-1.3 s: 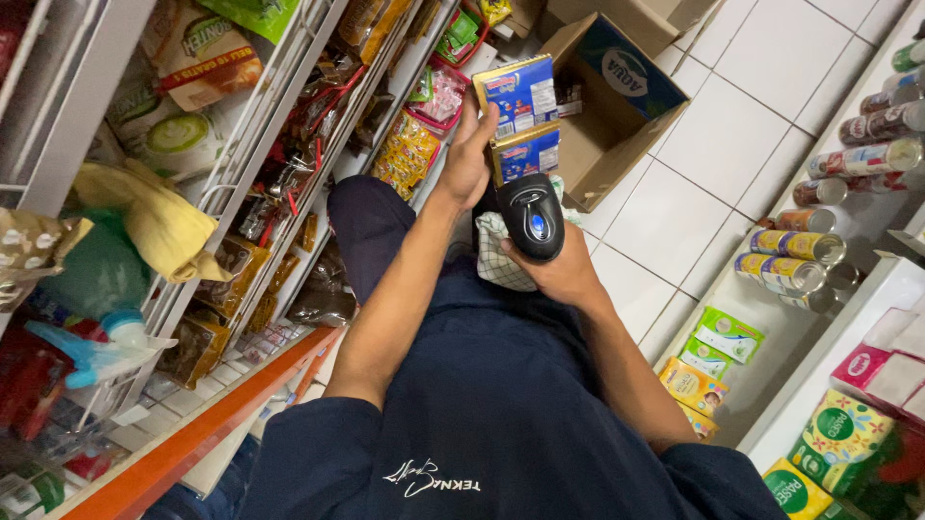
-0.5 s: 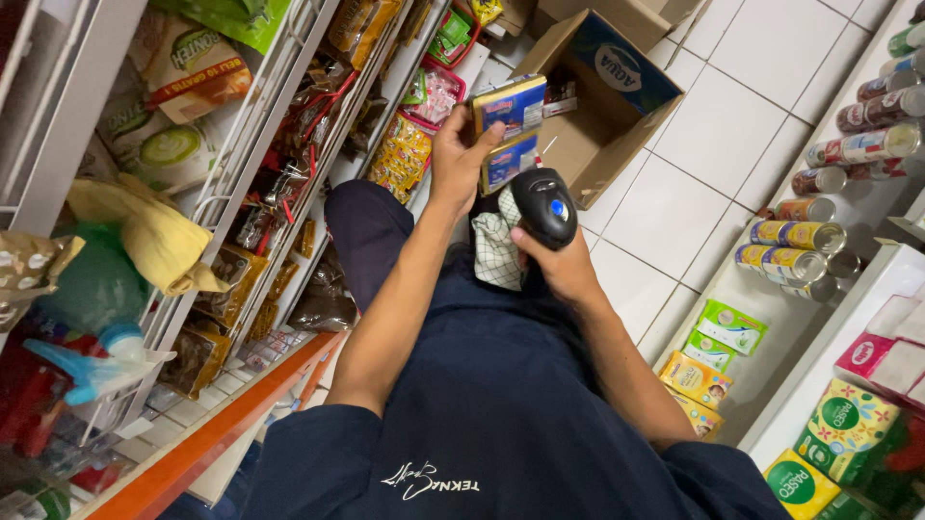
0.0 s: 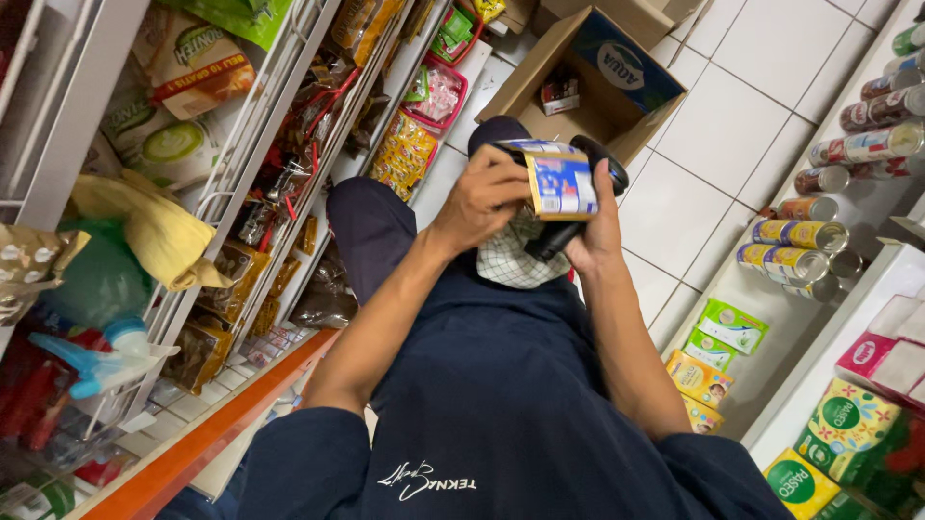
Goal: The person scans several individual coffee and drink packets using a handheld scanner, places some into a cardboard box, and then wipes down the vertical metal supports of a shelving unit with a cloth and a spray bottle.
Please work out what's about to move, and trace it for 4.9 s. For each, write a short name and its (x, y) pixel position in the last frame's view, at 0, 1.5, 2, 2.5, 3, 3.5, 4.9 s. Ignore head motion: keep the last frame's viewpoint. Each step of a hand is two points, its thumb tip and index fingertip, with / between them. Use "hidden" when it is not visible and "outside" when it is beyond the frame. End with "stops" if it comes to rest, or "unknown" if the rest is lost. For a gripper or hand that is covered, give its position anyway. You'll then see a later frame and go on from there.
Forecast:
black handheld barcode scanner: (600, 170) (565, 172) (514, 250) (534, 159) (535, 157) (518, 191) (557, 217)
strip of blue and gold drink sachets: (558, 181) (496, 183) (457, 168) (506, 229) (472, 159) (448, 147) (482, 126)
white and green checkered cloth: (513, 257) (513, 257) (499, 274) (483, 153) (481, 165) (478, 196) (508, 256)
left hand: (518, 203)/(536, 190) (492, 165)/(492, 151) (426, 142)/(440, 126) (498, 170)/(502, 140) (477, 162)/(488, 147) (433, 153)/(454, 140) (480, 134)/(455, 89)
right hand: (600, 169)/(565, 163) (525, 195)/(541, 169) (532, 275)/(526, 239) (521, 173)/(539, 151) (515, 172)/(533, 150) (510, 203)/(525, 182) (539, 244)/(553, 216)

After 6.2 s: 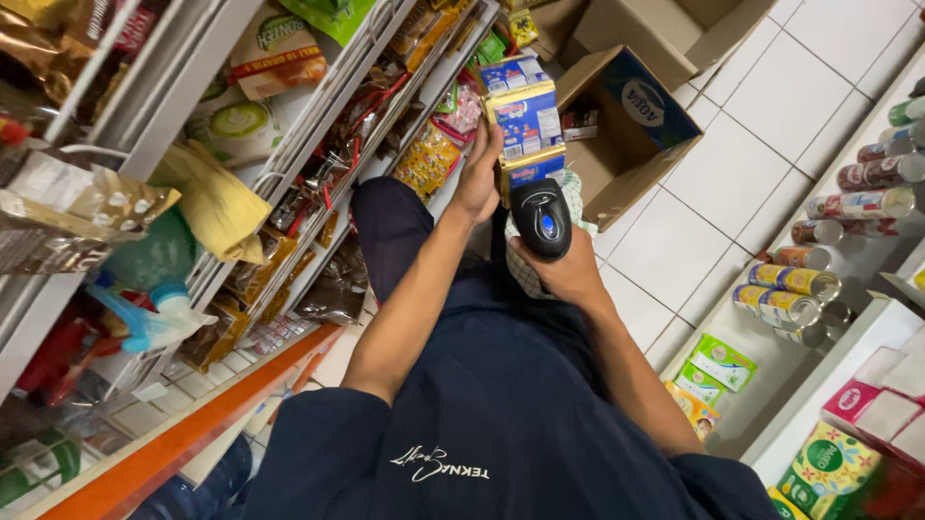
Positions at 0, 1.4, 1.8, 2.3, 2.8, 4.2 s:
black handheld barcode scanner: (542, 217) (611, 170) (579, 168) (531, 224) (597, 167) hidden
strip of blue and gold drink sachets: (525, 124) (549, 180) (510, 154) (503, 113) (498, 100) hidden
left hand: (495, 124)/(504, 98) (505, 209)/(483, 153) (506, 173)/(503, 142) (505, 131)/(490, 89) (508, 138)/(486, 94) outside
right hand: (512, 243)/(524, 223) (573, 192)/(569, 168) (541, 187)/(561, 165) (504, 253)/(515, 238) (558, 186)/(557, 174) unknown

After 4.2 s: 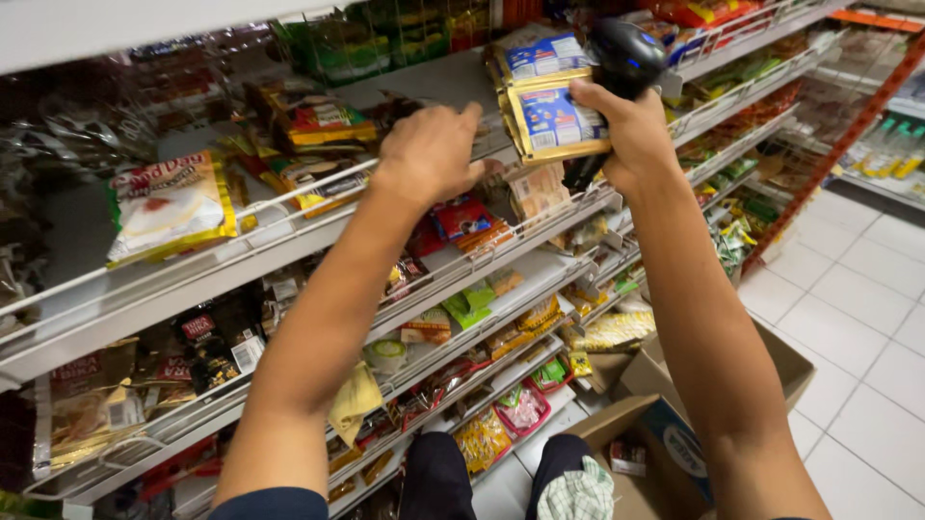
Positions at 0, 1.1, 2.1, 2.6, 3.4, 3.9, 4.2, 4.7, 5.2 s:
black handheld barcode scanner: (624, 58) (566, 32) (536, 103) (593, 262) (650, 507) (621, 500) (607, 502) (592, 504) (583, 517)
strip of blue and gold drink sachets: (549, 98) (501, 78) (509, 56) (509, 56) hidden hidden hidden hidden hidden
left hand: (491, 170)/(462, 131) (502, 143)/(478, 65) (496, 121)/(492, 69) (540, 251)/(543, 237) (592, 505)/(601, 481) (575, 501)/(587, 470) (581, 492)/(591, 461) (581, 495)/(604, 471) (584, 498)/(601, 481)
right hand: (576, 86)/(584, 71) (522, 63)/(557, 42) (515, 117)/(531, 80) (555, 257)/(574, 232) (626, 497)/(635, 503) (602, 495)/(611, 506) (591, 503)/(601, 511) (596, 506)/(596, 502) outside

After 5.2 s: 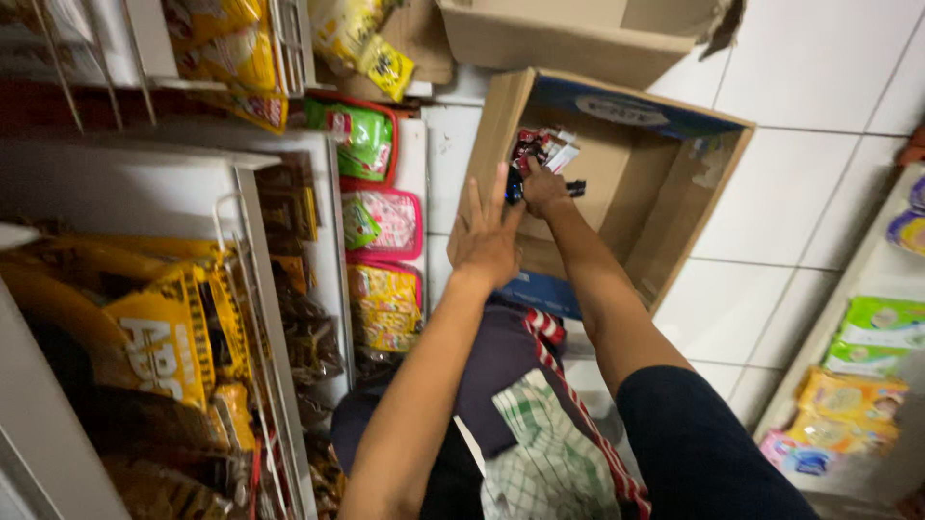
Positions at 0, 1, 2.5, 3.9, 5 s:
black handheld barcode scanner: (523, 185) (668, 427) outside outside outside
strip of red, black and white coffee sachets: (545, 149) hidden outside outside outside
left hand: (517, 254)/(524, 205) (492, 435)/(486, 377) outside outside outside
right hand: (533, 202)/(532, 182) (602, 464)/(610, 407) outside outside outside

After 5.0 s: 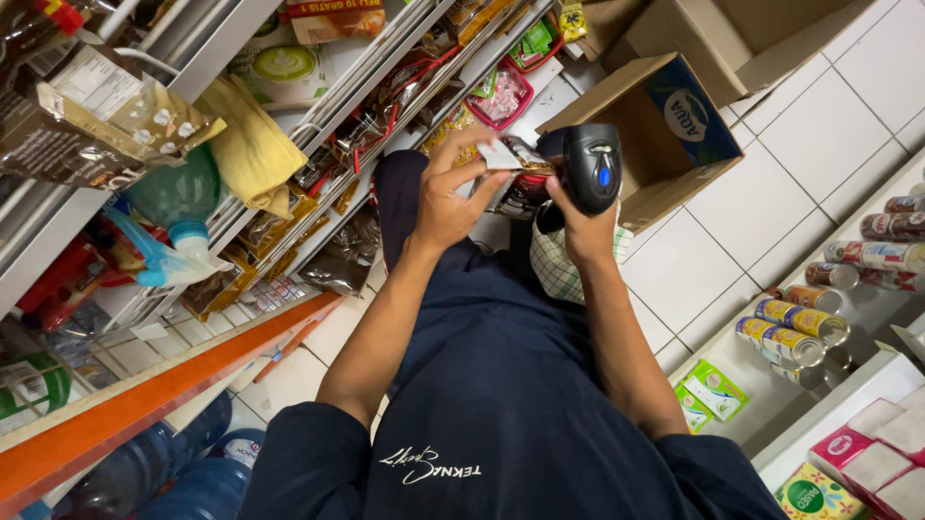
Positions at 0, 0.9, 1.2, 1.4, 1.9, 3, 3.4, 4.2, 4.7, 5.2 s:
black handheld barcode scanner: (590, 168) (576, 163) (542, 205) (539, 210) (545, 207) (576, 166) (535, 218) (573, 187) (553, 216) (542, 233)
strip of red, black and white coffee sachets: (516, 166) (489, 124) (486, 117) (490, 122) (496, 120) (488, 149) (487, 129) (499, 159) (480, 143) (484, 135)
left hand: (506, 177)/(499, 168) (497, 165)/(491, 141) (494, 159)/(487, 136) (498, 162)/(491, 137) (501, 162)/(493, 137) (480, 156)/(480, 137) (485, 152)/(475, 115) (484, 160)/(486, 128) (468, 136)/(468, 113) (472, 134)/(472, 111)
right hand: (549, 185)/(564, 163) (539, 189)/(551, 174) (515, 228)/(528, 224) (514, 231)/(529, 232) (518, 231)/(533, 228) (536, 190)/(548, 188) (511, 247)/(525, 223) (530, 212)/(543, 206) (529, 245)/(543, 227) (523, 263)/(532, 233)

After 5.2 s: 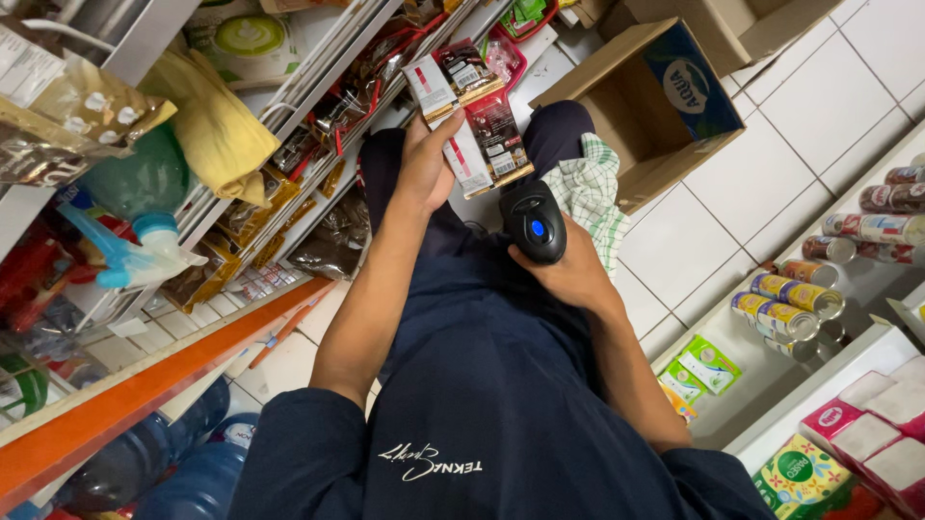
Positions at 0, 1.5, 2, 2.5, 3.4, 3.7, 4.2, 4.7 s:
black handheld barcode scanner: (532, 221) (581, 156) (580, 167) (571, 172) (633, 161) (572, 143) outside outside
white and green checkered cloth: (590, 195) (545, 204) (551, 224) (525, 231) (553, 222) (491, 233) (449, 62) outside
strip of red, black and white coffee sachets: (470, 116) (490, 193) (478, 223) (463, 190) (470, 117) (472, 98) outside outside
left hand: (456, 115)/(456, 89) (481, 226)/(499, 197) (459, 212)/(472, 216) (429, 146)/(452, 128) (466, 155)/(419, 83) (462, 138)/(418, 96) outside outside
right hand: (512, 253)/(521, 221) (548, 177)/(566, 166) (544, 195)/(567, 150) (535, 201)/(546, 161) (579, 190)/(592, 143) (519, 185)/(537, 132) outside outside

